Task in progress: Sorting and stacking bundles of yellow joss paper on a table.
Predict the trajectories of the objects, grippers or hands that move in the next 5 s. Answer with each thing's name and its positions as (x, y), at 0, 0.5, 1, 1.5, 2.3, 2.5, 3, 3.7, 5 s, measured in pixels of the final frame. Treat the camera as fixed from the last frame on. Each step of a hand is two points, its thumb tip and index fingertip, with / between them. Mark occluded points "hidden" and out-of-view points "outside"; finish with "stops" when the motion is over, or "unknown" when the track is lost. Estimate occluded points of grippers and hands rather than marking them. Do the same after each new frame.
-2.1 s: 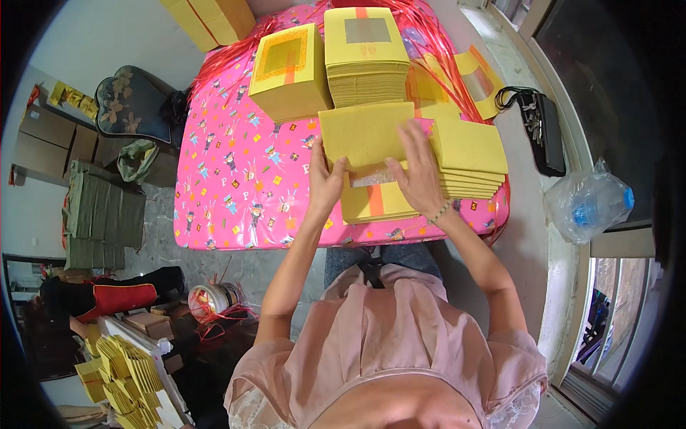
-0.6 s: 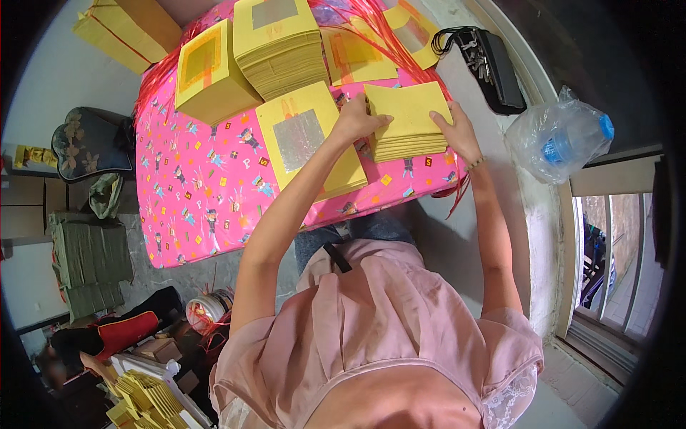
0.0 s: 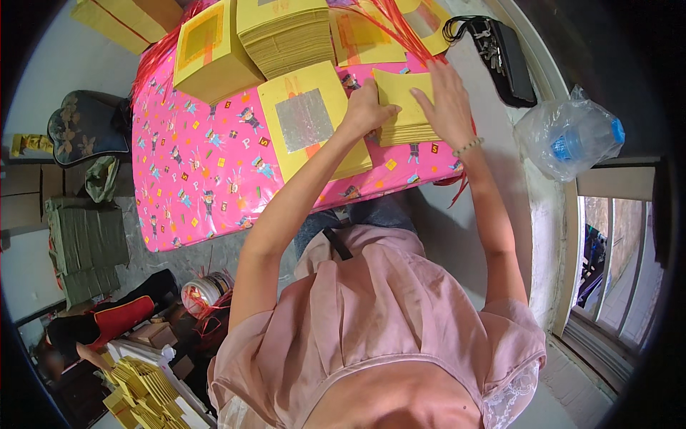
folded yellow joss paper bundle: (405, 99) (404, 105) (412, 104) (408, 97) (404, 83) stops
tall stack of gold-foil joss paper: (211, 48) (211, 48) (211, 48) (211, 48) (211, 48) (211, 48) (216, 49) (224, 48) (229, 146)
left hand: (398, 111)/(375, 89) (402, 119)/(377, 87) (321, 108)/(320, 89) (271, 176)/(266, 164) (255, 148)/(257, 139) (225, 119)/(239, 112) (215, 114)/(246, 100) (213, 114)/(241, 98) (227, 217)/(252, 196)
right hand: (417, 89)/(434, 63) (409, 106)/(416, 77) (415, 104)/(421, 76) (412, 91)/(418, 69) (321, 60)/(312, 37) (215, 53)/(215, 38) (211, 55)/(221, 34) (204, 50)/(222, 32) (222, 180)/(221, 145)

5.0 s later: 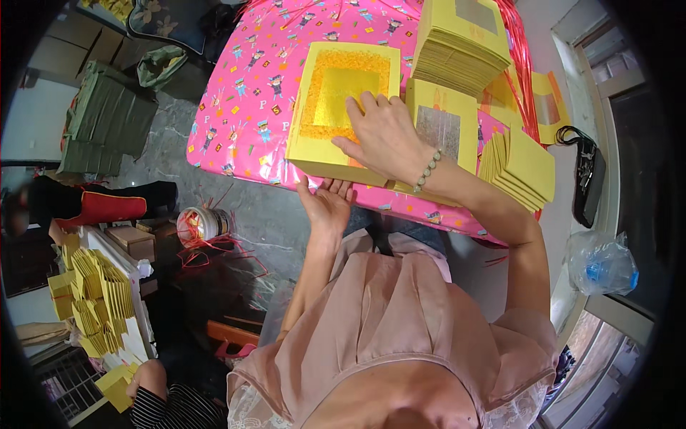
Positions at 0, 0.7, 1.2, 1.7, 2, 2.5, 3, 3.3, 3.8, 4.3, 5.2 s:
tall stack of gold-foil joss paper: (345, 109) (342, 115) (348, 129) stops
folded yellow joss paper bundle: hidden hidden hidden (345, 107) (344, 108) (343, 109) (344, 91) (347, 72) stops
left hand: (301, 172)/(335, 166) (293, 184)/(312, 178) (334, 179)/(333, 161) (335, 168)/(331, 159) (335, 165)/(329, 158) (335, 162)/(328, 156) (350, 138)/(354, 106) (375, 127)/(369, 77) (380, 123)/(365, 77) (378, 124)/(367, 80) (376, 129)/(363, 85)
right hand: (339, 140)/(357, 106) (361, 153)/(366, 117) (370, 183)/(371, 160) (371, 164)/(371, 160) (373, 164)/(371, 159) (368, 169)/(370, 159) (376, 82)/(383, 82) (376, 51)/(385, 52) (353, 53)/(354, 53) (353, 55)/(355, 52) (363, 108)/(358, 75)

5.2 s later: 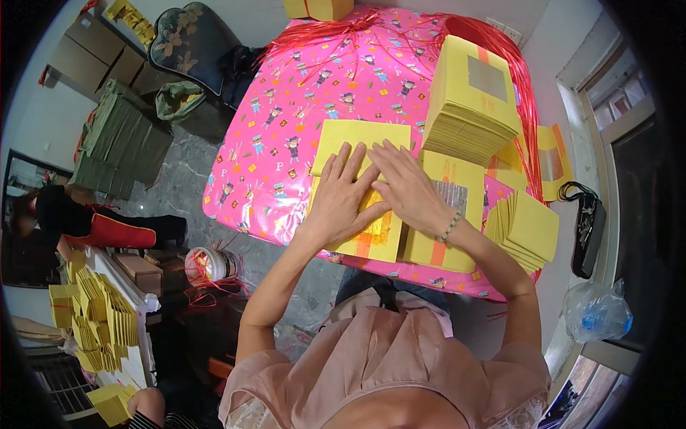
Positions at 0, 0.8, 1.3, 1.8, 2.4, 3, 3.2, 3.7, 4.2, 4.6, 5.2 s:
folded yellow joss paper bundle: (362, 150) (365, 151) (365, 153) (364, 150) (355, 162) (358, 180) (361, 186) (362, 203) (324, 162) (273, 195) (295, 196)
left hand: (387, 205)/(377, 159) (373, 223)/(363, 152) (368, 226)/(363, 158) (340, 169)/(335, 139) (327, 167)/(310, 138) (323, 192)/(315, 165) (325, 198)/(321, 179) (326, 201)/(325, 197) (298, 183)/(280, 159) (253, 203)/(242, 195) (276, 207)/(255, 193)
right hand: (376, 185)/(372, 151) (370, 213)/(367, 164) (377, 215)/(365, 174) (381, 184)/(374, 163) (394, 195)/(399, 162) (407, 191)/(406, 180) (410, 194)/(411, 185) (418, 199)/(412, 191) (374, 179)/(375, 168) (388, 210)/(385, 201) (386, 219)/(384, 212)

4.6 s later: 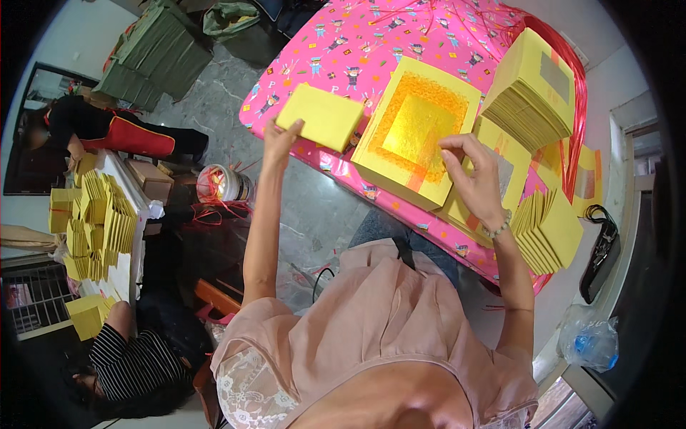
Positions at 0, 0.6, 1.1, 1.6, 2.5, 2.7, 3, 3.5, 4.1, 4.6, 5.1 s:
folded yellow joss paper bundle: (320, 117) (342, 124) (340, 126) (334, 121) (340, 111) stops
folded yellow joss paper bundle: hidden hidden hidden hidden (426, 124) (425, 123) (425, 122) (426, 121) (433, 93) stops
left hand: (299, 118)/(288, 109) (319, 130)/(303, 110) (357, 146)/(341, 116) (348, 139)/(337, 109) (388, 176)/(392, 162) (388, 172)/(392, 161) (388, 170)/(392, 161) (392, 170)/(394, 155) (425, 144)/(440, 103) unknown
right hand: (446, 154)/(445, 145) (440, 163)/(441, 155) (438, 172)/(438, 165) (434, 169)/(435, 157) (431, 183)/(434, 180) (432, 182)/(433, 179) (432, 181)/(433, 180) (433, 183)/(436, 177) (462, 89)/(465, 90) (458, 78)/(468, 70) (435, 79)/(440, 74)

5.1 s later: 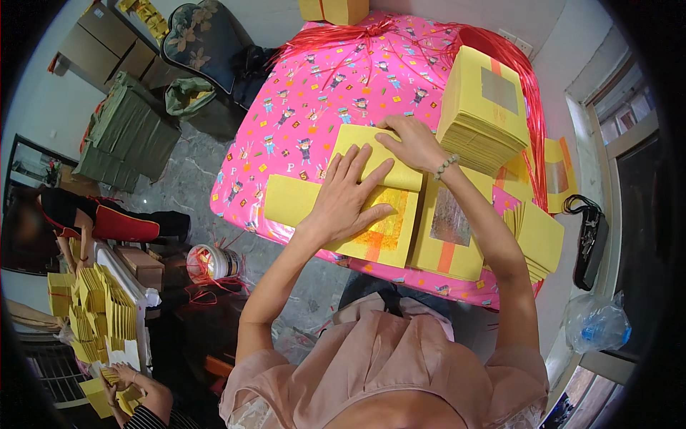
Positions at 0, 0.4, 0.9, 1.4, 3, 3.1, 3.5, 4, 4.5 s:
folded yellow joss paper bundle: (377, 158) (379, 158) (380, 156) (383, 157) (354, 198) (354, 199) (271, 187) (300, 203) (304, 200)
left hand: (391, 208)/(390, 161) (392, 208)/(390, 162) (389, 211)/(382, 168) (391, 220)/(384, 164) (317, 198)/(314, 181) (316, 199)/(313, 182) (248, 194)/(248, 181) (279, 200)/(276, 188) (284, 196)/(279, 185)
right hand: (379, 136)/(384, 128) (378, 138)/(383, 127) (388, 203)/(385, 170) (391, 218)/(385, 175) (380, 249)/(373, 232) (380, 250)/(373, 234) (399, 244)/(384, 230) (399, 241)/(388, 227) (401, 241)/(389, 227)

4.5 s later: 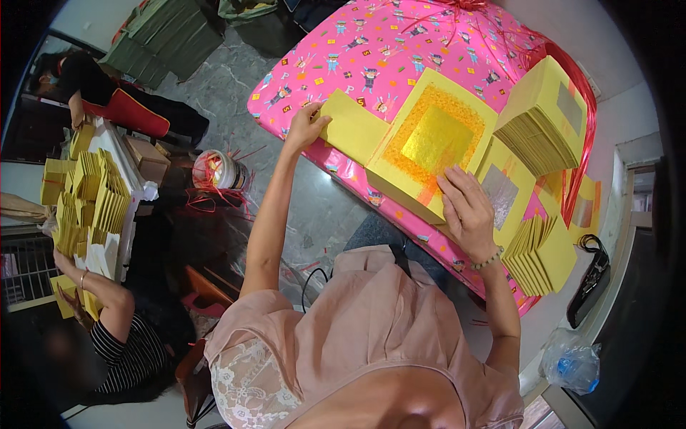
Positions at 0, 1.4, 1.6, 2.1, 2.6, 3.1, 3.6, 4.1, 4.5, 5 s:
folded yellow joss paper bundle: hidden hidden hidden hidden (441, 140) (441, 139) (441, 138) (447, 131) (452, 110) (444, 112)
left hand: (329, 118)/(326, 106) (334, 125)/(335, 116) (333, 125)/(335, 116) (362, 131)/(365, 122) (400, 189)/(405, 177) (403, 183)/(404, 176) (403, 182)/(405, 175) (411, 172)/(412, 163) (445, 163)/(464, 122) unknown
right hand: (446, 198)/(442, 179) (435, 209)/(440, 186) (432, 216)/(440, 191) (436, 209)/(437, 199) (436, 201)/(436, 196) (440, 197)/(438, 194) (440, 196)/(438, 193) (441, 188)/(446, 180) (482, 103)/(482, 104) (469, 90)/(471, 90)

